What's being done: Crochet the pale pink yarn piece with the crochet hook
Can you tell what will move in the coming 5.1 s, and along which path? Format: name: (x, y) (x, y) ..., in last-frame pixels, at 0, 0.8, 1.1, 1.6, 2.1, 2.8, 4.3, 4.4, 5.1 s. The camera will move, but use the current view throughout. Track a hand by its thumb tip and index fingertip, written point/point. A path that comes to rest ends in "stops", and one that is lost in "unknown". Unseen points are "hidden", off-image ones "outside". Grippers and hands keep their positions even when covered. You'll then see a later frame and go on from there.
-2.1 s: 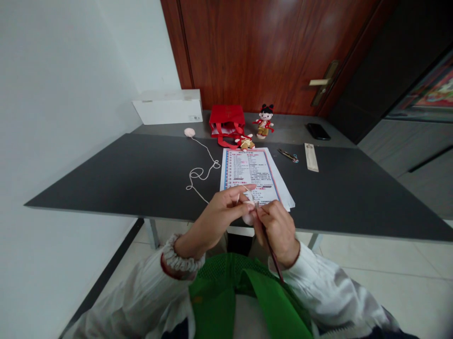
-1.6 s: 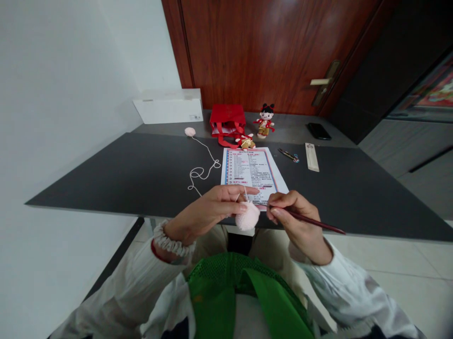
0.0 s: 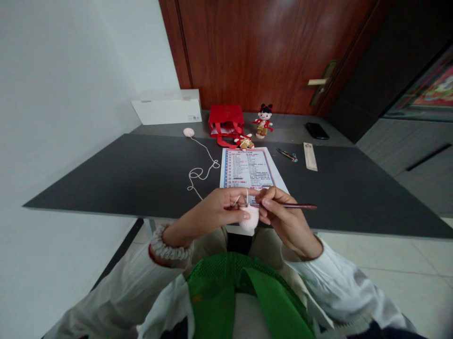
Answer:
pale pink crochet piece: (249, 218) (249, 219) (248, 217) (249, 212) (248, 212) stops
crochet hook with dark red handle: (283, 205) (282, 213) (281, 212) (281, 207) (278, 206) (278, 197) (280, 206) (279, 205) (278, 197)
left hand: (253, 220)/(263, 198) (251, 214)/(251, 211) (249, 212)/(247, 213) (251, 208)/(254, 185) (249, 205)/(249, 182) (247, 205)/(248, 182) (249, 209)/(252, 189) (248, 210)/(253, 191) (247, 208)/(252, 193)
right hand: (262, 201)/(266, 209) (256, 209)/(259, 213) (258, 209)/(258, 212) (261, 203)/(259, 205) (259, 203)/(257, 204) (262, 193)/(267, 201) (259, 202)/(260, 206) (260, 202)/(261, 206) (262, 195)/(270, 202)

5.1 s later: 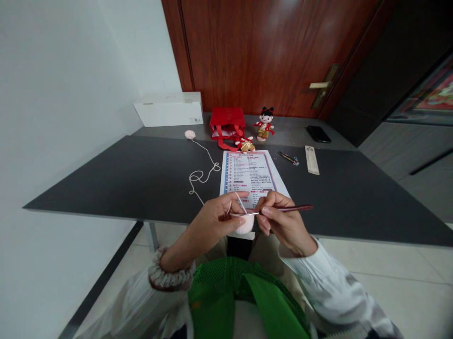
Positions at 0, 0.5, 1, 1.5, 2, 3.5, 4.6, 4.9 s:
pale pink crochet piece: (245, 223) (244, 221) (244, 220) (243, 218) (239, 208) (240, 207) (246, 216) (245, 222)
crochet hook with dark red handle: (277, 210) (296, 214) (297, 214) (298, 221) (280, 251) (287, 211) (266, 249) (287, 227)
left hand: (247, 220)/(252, 204) (243, 217)/(245, 217) (243, 217)/(242, 218) (243, 215)/(241, 217) (240, 208)/(246, 198) (243, 206)/(244, 212) (254, 210)/(252, 188) (250, 214)/(253, 194)
right hand: (262, 208)/(269, 214) (267, 214)/(277, 218) (270, 212)/(279, 217) (265, 216)/(274, 221) (255, 229)/(259, 240) (266, 205)/(273, 216) (251, 225)/(248, 229) (263, 220)/(269, 223)

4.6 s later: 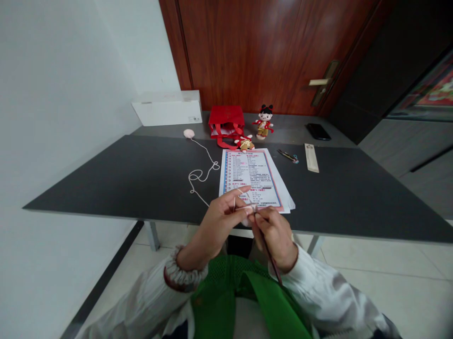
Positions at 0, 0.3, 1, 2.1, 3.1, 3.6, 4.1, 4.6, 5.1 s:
pale pink crochet piece: (247, 216) (246, 221) (242, 241) (238, 250) (245, 227) (244, 220) (238, 210) (246, 226) (239, 212)
crochet hook with dark red handle: (268, 247) (288, 226) (300, 233) (296, 231) (289, 217) (299, 235) (291, 241) (279, 250) (289, 239)
left hand: (256, 210)/(253, 188) (252, 213)/(254, 194) (248, 237)/(261, 223) (245, 245)/(259, 235) (249, 223)/(248, 224) (248, 217)/(248, 218) (245, 209)/(248, 211) (253, 219)/(253, 217) (243, 210)/(241, 216)
right hand: (252, 224)/(250, 228) (264, 219)/(270, 221) (274, 237)/(281, 236) (275, 239)/(282, 236) (269, 215)/(277, 219) (265, 223)/(272, 229) (259, 225)/(262, 229) (254, 229)/(253, 236) (259, 223)/(262, 227)

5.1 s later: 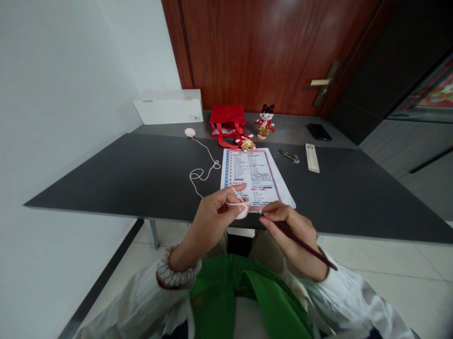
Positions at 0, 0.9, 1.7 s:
pale pink crochet piece: (241, 209) (247, 219) (243, 220)
crochet hook with dark red handle: (294, 238) (287, 210) (294, 223)
left hand: (245, 208)/(243, 213) (250, 216)/(247, 222) (249, 215)/(254, 197)
right hand: (262, 221)/(266, 225) (269, 209)/(277, 215) (269, 220)/(276, 219)

